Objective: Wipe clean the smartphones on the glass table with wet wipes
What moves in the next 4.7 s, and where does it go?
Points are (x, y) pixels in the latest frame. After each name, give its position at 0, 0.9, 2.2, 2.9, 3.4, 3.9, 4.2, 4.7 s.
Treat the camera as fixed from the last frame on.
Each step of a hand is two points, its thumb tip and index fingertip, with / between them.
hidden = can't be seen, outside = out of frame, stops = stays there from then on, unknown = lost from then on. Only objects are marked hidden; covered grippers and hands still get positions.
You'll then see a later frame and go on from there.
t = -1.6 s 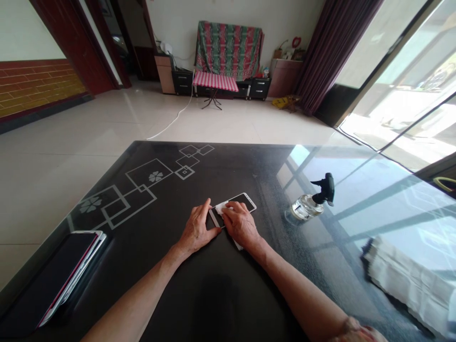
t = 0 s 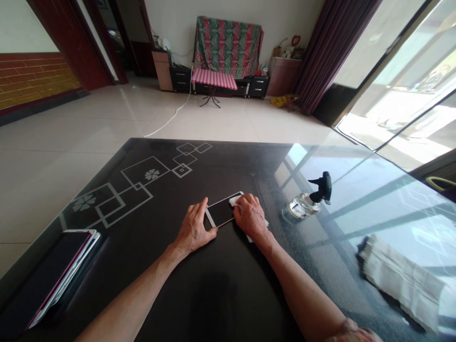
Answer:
white wet wipe: (244, 213) (228, 221) (239, 223) (244, 213) (234, 215) (230, 220) (238, 210) (228, 216)
left hand: (212, 225)/(208, 197) (212, 225)/(208, 197) (212, 225)/(208, 197) (213, 225)/(208, 197) (212, 225)/(207, 197) (212, 225)/(208, 197) (213, 225)/(208, 197) (205, 220)/(201, 194)
right hand: (237, 205)/(234, 205) (218, 210)/(214, 209) (227, 213)/(225, 218) (235, 202)/(233, 206) (224, 206)/(221, 209) (220, 210)/(216, 212) (230, 200)/(227, 203) (219, 207)/(216, 210)

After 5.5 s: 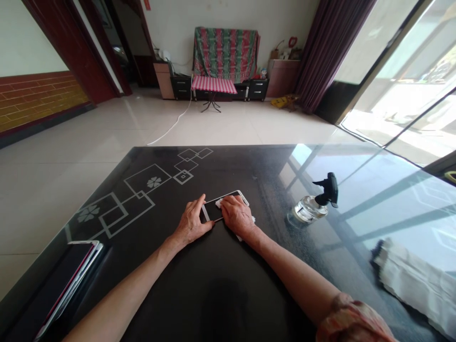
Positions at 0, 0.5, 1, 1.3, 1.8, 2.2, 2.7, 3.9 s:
white wet wipe: (232, 214) (223, 213) (241, 204) (222, 214) (236, 207) (225, 212) (242, 205) (227, 208)
right hand: (223, 206)/(220, 207) (215, 212)/(211, 209) (232, 199)/(228, 198) (215, 214)/(210, 211) (227, 204)/(224, 203) (218, 210)/(212, 208) (234, 199)/(230, 199) (217, 203)/(215, 206)

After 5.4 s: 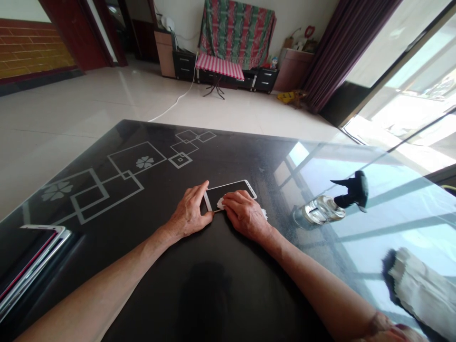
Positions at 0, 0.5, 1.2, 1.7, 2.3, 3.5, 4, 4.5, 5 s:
white wet wipe: (238, 209) (247, 209) (251, 210) (256, 207) (253, 199) (233, 205) (245, 197) (229, 201) (228, 200)
right hand: (226, 206)/(219, 205) (234, 203)/(229, 204) (239, 201)/(236, 205) (245, 196)/(243, 202) (241, 189)/(239, 192) (223, 197)/(219, 200) (235, 187)/(232, 190) (219, 197)/(213, 193) (217, 197)/(210, 195)

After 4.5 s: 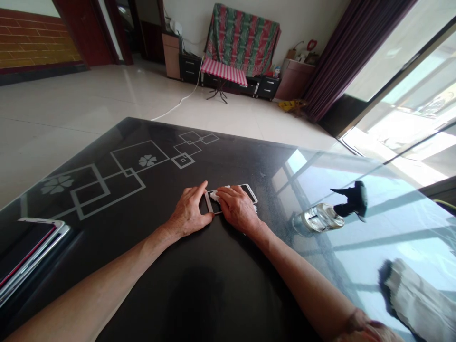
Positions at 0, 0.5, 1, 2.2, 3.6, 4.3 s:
white wet wipe: (230, 203) (229, 202) (231, 208) (233, 207) (239, 203) (250, 199)
right hand: (220, 199)/(214, 195) (218, 200)/(211, 196) (220, 205)/(209, 203) (221, 208)/(209, 204) (229, 206)/(218, 207) (239, 197)/(228, 200)

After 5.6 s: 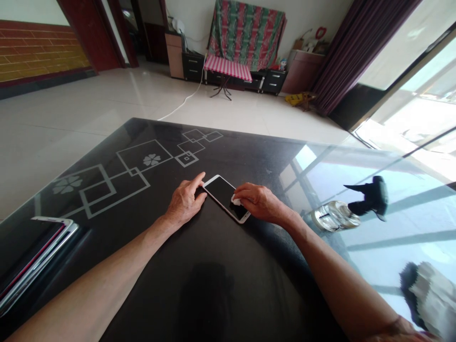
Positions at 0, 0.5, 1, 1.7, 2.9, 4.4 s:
left hand: (204, 193)/(206, 174) (208, 197)/(210, 176) (208, 197)/(211, 178) (209, 198)/(211, 177) (209, 198)/(211, 178) (217, 225)/(217, 180)
right hand: (243, 199)/(232, 202) (227, 203)/(217, 203) (228, 205)/(219, 207) (229, 204)/(219, 207) (239, 210)/(229, 217) (226, 204)/(217, 201)

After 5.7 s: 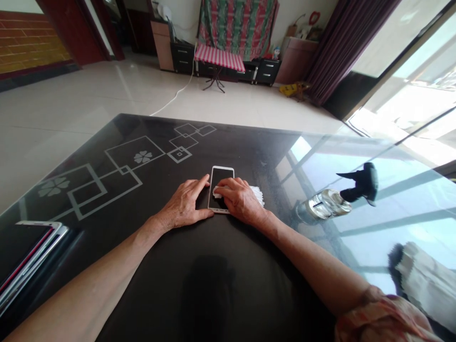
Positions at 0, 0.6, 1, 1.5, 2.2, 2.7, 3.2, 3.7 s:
white wet wipe: (241, 195) (239, 196) (242, 197) (247, 195) (251, 195) (243, 194) (246, 195) (251, 196)
right hand: (224, 195)/(213, 194) (222, 199)/(211, 198) (223, 200)/(214, 201) (230, 200)/(221, 202) (233, 202)/(227, 206) (226, 202)/(216, 205) (229, 205)/(222, 209) (236, 204)/(227, 208)

